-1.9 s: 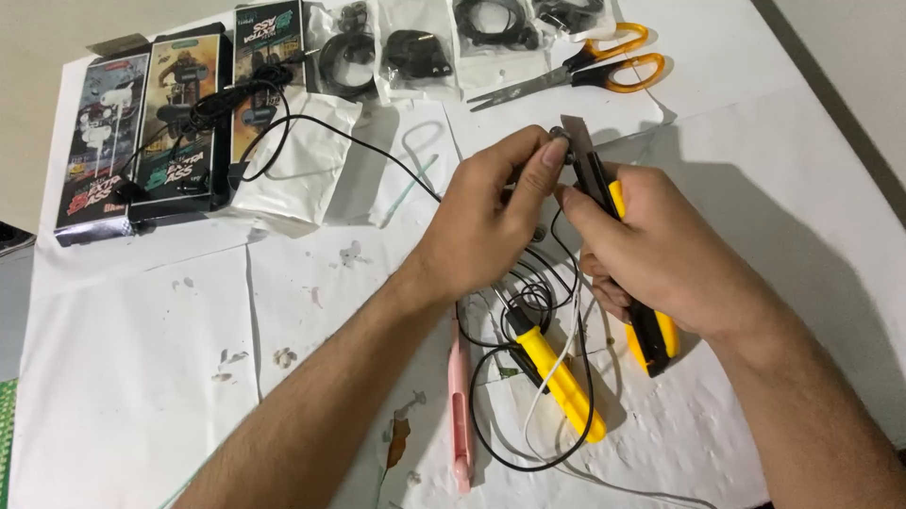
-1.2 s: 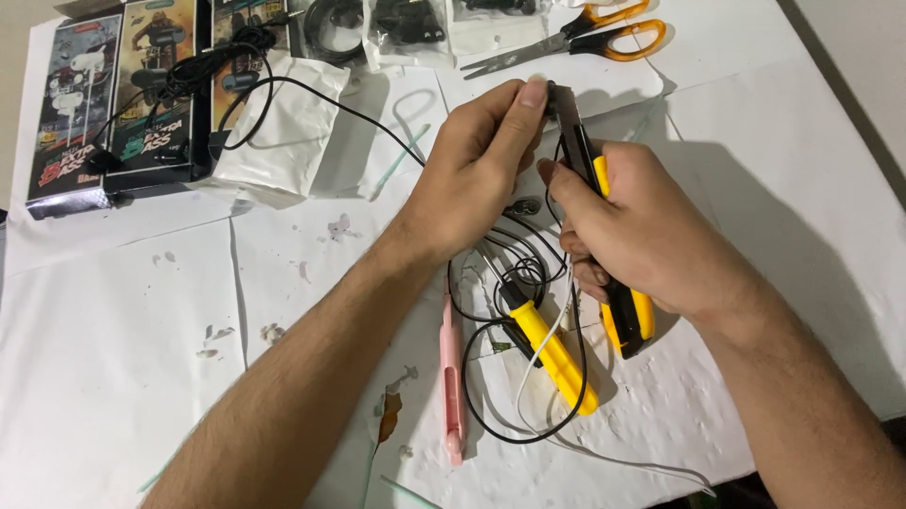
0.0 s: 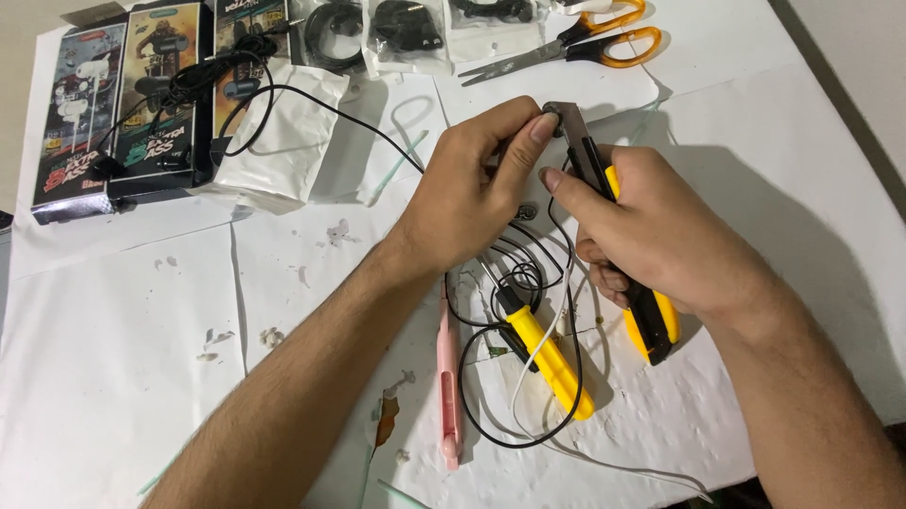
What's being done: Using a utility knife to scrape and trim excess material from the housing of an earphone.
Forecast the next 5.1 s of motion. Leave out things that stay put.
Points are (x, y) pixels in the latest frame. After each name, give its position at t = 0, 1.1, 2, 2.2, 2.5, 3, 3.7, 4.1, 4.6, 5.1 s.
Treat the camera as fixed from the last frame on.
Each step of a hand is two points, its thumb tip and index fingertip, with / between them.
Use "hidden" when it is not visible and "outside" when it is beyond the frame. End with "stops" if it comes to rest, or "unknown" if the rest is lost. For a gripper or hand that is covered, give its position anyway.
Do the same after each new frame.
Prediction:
yellow and black utility knife: (617, 233) (616, 225) (630, 200) (631, 202) (638, 206) (639, 213) (624, 236) stops
left hand: (549, 123)/(518, 166) (551, 121)/(548, 161) (542, 115)/(553, 163) (540, 115)/(582, 82) (546, 119)/(556, 171) (534, 106)/(525, 167) (533, 112)/(528, 165) (535, 112)/(528, 167) (534, 110)/(530, 165) (541, 121)/(535, 169)
right hand: (546, 171)/(583, 201) (558, 169)/(584, 193) (564, 139)/(563, 175) (564, 140)/(570, 165) (571, 143)/(569, 175) (567, 158)/(604, 195) (551, 178)/(562, 233) (552, 178)/(566, 233) (552, 184)/(562, 233) (552, 184)/(558, 231)

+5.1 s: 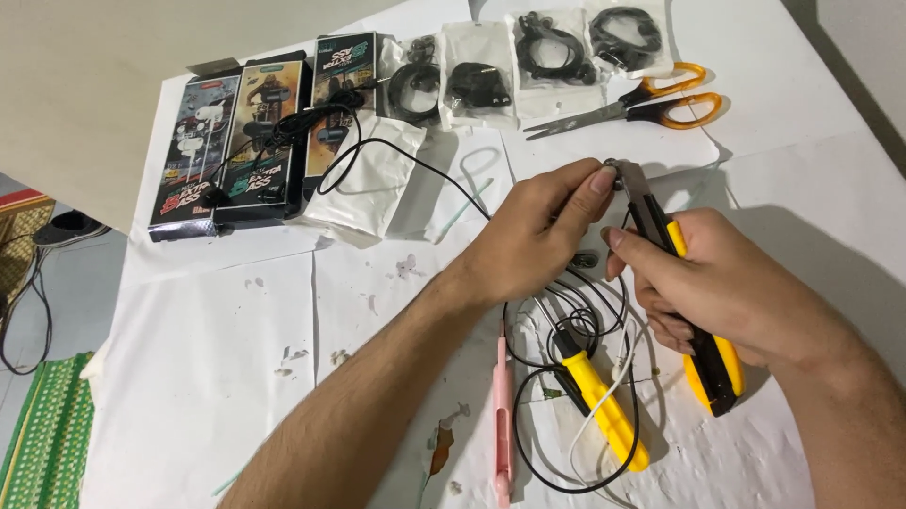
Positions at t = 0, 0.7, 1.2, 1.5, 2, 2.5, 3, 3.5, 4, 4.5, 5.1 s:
black wired earphone: (613, 174) (615, 173) (615, 172) (614, 172) (615, 172) (618, 174) (616, 176) (604, 163) stops
left hand: (609, 179)/(599, 221) (613, 182)/(591, 224) (611, 180)/(594, 224) (612, 183)/(595, 222) (612, 180)/(601, 222) (615, 183)/(603, 225) (620, 192)/(593, 237) (595, 166)/(581, 214) (596, 163)/(576, 212) (592, 163)/(574, 211) (589, 157)/(571, 209)
right hand: (611, 233)/(615, 278) (608, 236)/(654, 270) (606, 234)/(647, 264) (608, 235)/(654, 266) (606, 236)/(654, 268) (605, 235)/(659, 271) (601, 236)/(648, 276) (598, 237)/(640, 269) stops

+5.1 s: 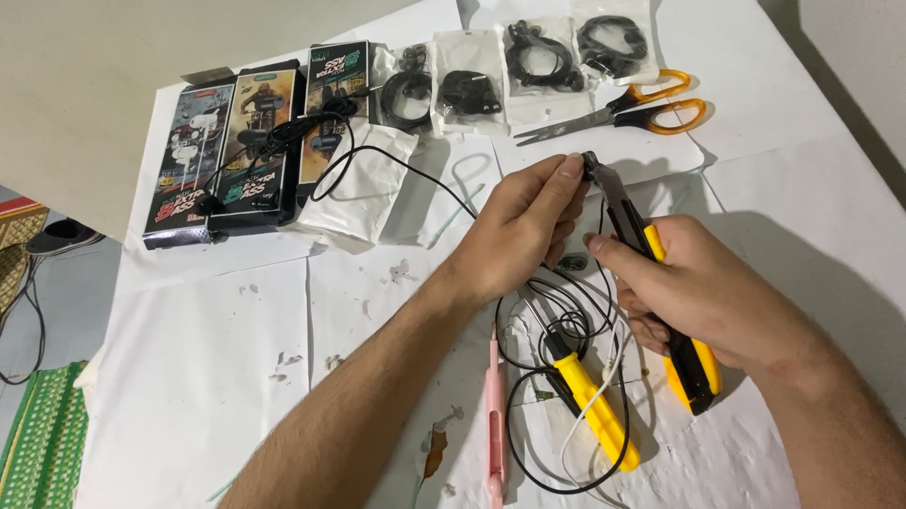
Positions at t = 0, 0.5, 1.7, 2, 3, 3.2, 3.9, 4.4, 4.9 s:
black wired earphone: (587, 165) (586, 164) (614, 192) (604, 188) (583, 162) (582, 165) (597, 176) (608, 184) (604, 177)
left hand: (579, 162)/(562, 214) (575, 162)/(559, 210) (609, 192)/(585, 236) (602, 186)/(579, 233) (574, 158)/(556, 208) (573, 161)/(559, 209) (594, 181)/(566, 224) (607, 201)/(579, 237) (597, 183)/(588, 226)
right hand: (588, 242)/(627, 266) (587, 242)/(635, 267) (602, 229)/(638, 265) (605, 259)/(640, 275) (581, 238)/(616, 283) (581, 237)/(612, 281) (593, 242)/(642, 273) (605, 240)/(647, 271) (594, 232)/(638, 262)

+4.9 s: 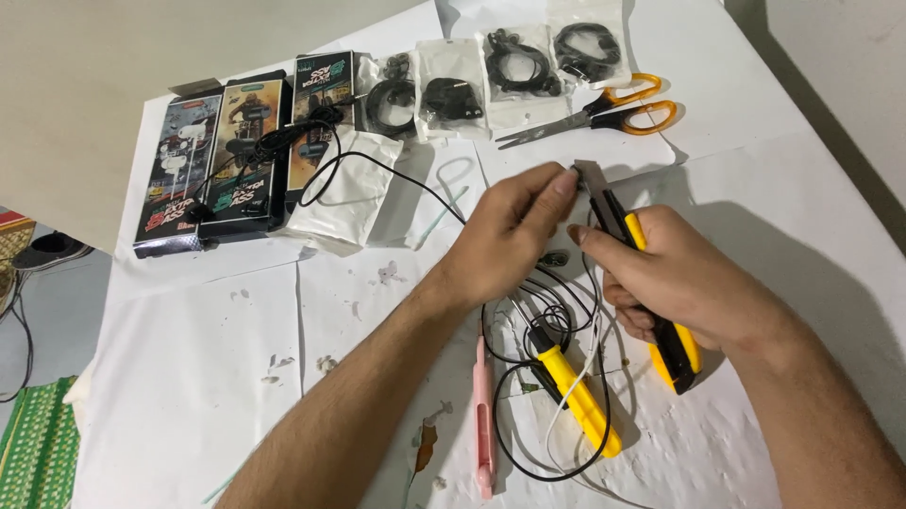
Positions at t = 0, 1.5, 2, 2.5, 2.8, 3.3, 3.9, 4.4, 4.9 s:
yellow and black utility knife: (638, 276) (656, 238) (660, 238) (633, 275) (634, 276) (633, 280) (629, 273) stops
left hand: (571, 183)/(565, 224) (575, 181)/(581, 201) (570, 181)/(558, 220) (557, 168)/(551, 211) (561, 173)/(550, 215) (574, 189)/(570, 217) (575, 185)/(572, 220) (567, 177)/(559, 215) (561, 170)/(546, 213)
right hand: (572, 230)/(614, 257) (584, 204)/(594, 211) (590, 200)/(598, 209) (565, 228)/(598, 279) (567, 226)/(609, 277) (572, 230)/(613, 266) (569, 226)/(608, 268) stops

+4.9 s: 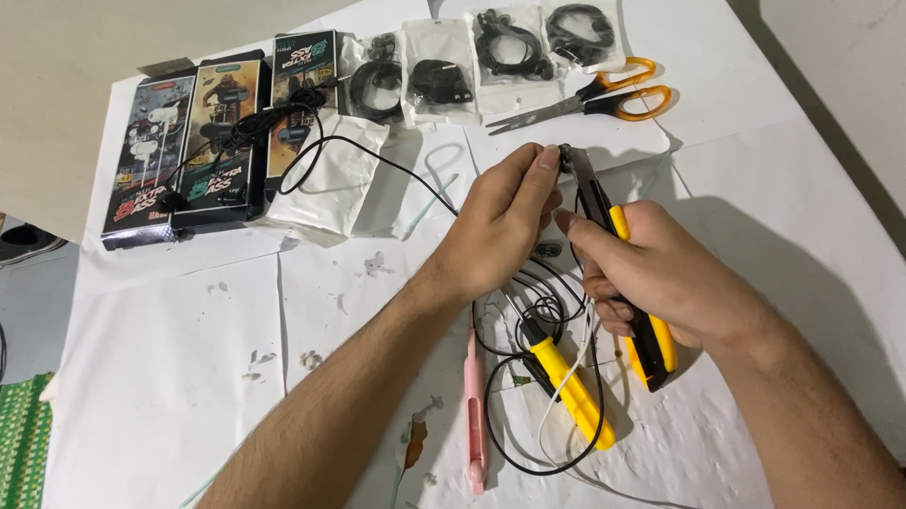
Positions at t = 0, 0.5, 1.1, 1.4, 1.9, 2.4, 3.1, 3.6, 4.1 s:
yellow and black utility knife: (619, 267) (617, 267) (618, 273) (620, 273) (627, 271) (631, 276) (641, 276) stops
left hand: (556, 155)/(539, 200) (552, 151)/(541, 199) (554, 154)/(538, 200) (555, 157)/(538, 202) (557, 159)/(541, 203) (563, 167)/(542, 207) (568, 176)/(537, 214) (569, 179)/(539, 217) (573, 182)/(542, 214)
right hand: (559, 218)/(597, 258) (556, 219)/(596, 253) (555, 221)/(601, 257) (555, 223)/(605, 260) (561, 221)/(608, 256) (561, 221)/(611, 258) (567, 223)/(618, 269) (566, 222)/(619, 259) (576, 226)/(584, 248)

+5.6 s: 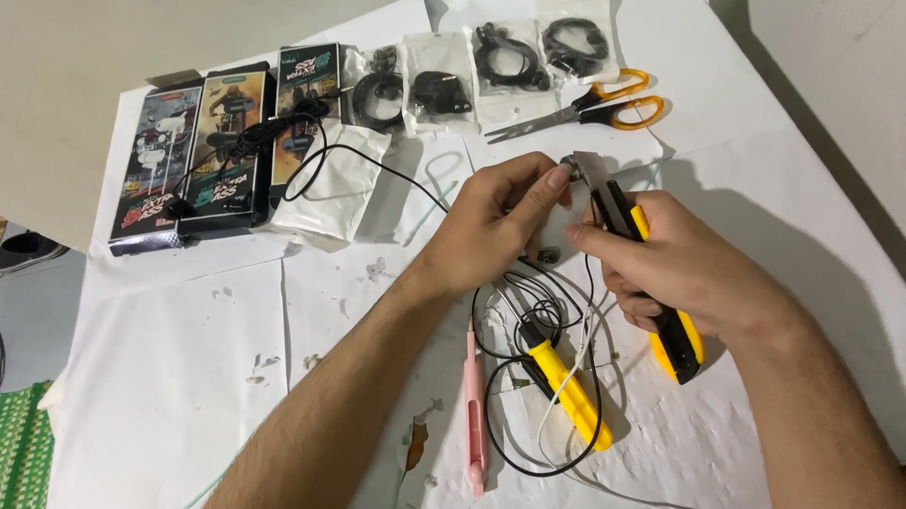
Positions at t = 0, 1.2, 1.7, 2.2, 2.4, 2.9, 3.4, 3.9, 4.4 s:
yellow and black utility knife: (638, 267) (651, 240) (646, 267) (623, 275) (619, 274) (622, 269) (620, 271) (610, 277) (619, 277)
left hand: (565, 175)/(565, 211) (568, 177)/(572, 221) (560, 167)/(544, 210) (564, 162)/(550, 208) (562, 160)/(548, 207) (561, 160)/(543, 205) (571, 175)/(549, 217) (553, 160)/(534, 205) (563, 174)/(549, 212)
right hand: (567, 231)/(590, 241) (576, 208)/(584, 221) (579, 225)/(591, 244) (555, 224)/(588, 247) (553, 220)/(585, 248) (557, 211)/(595, 243) (555, 219)/(587, 256) (554, 255)/(579, 270) (557, 241)/(592, 257)

